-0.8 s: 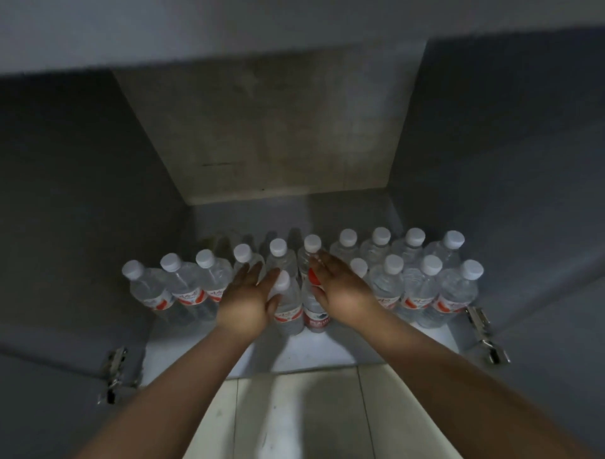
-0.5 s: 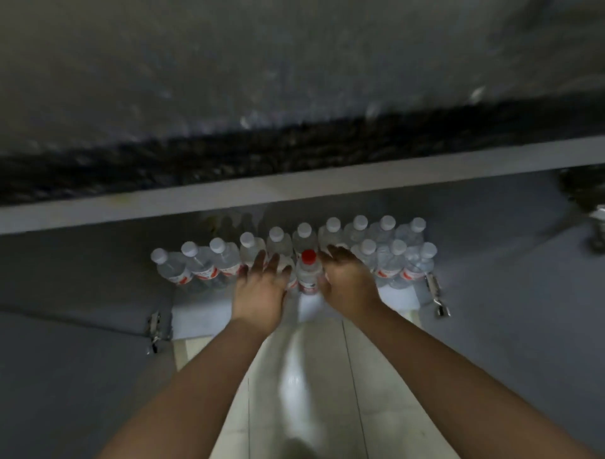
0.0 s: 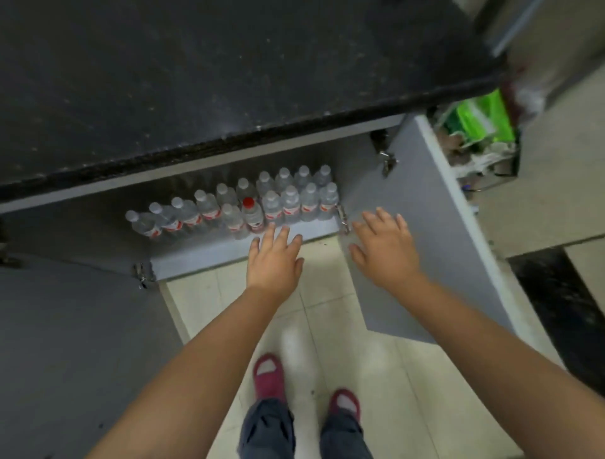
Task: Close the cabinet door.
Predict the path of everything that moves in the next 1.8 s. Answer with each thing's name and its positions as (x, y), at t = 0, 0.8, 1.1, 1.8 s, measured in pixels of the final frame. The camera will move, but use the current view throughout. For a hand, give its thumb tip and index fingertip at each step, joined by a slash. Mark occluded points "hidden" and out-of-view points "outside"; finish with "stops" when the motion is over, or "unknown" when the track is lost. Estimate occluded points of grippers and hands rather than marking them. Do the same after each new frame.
grey cabinet door: (76, 355) (76, 355) (76, 355) (90, 288)
grey cabinet door: (430, 237) (405, 271) (338, 238) (286, 217)
left hand: (301, 253)/(297, 226) (267, 344)/(252, 299) (31, 387)/(36, 380) (132, 315)/(129, 258)
right hand: (358, 271)/(362, 251) (330, 375)/(330, 294) (222, 305)/(241, 244) (197, 259)/(206, 205)

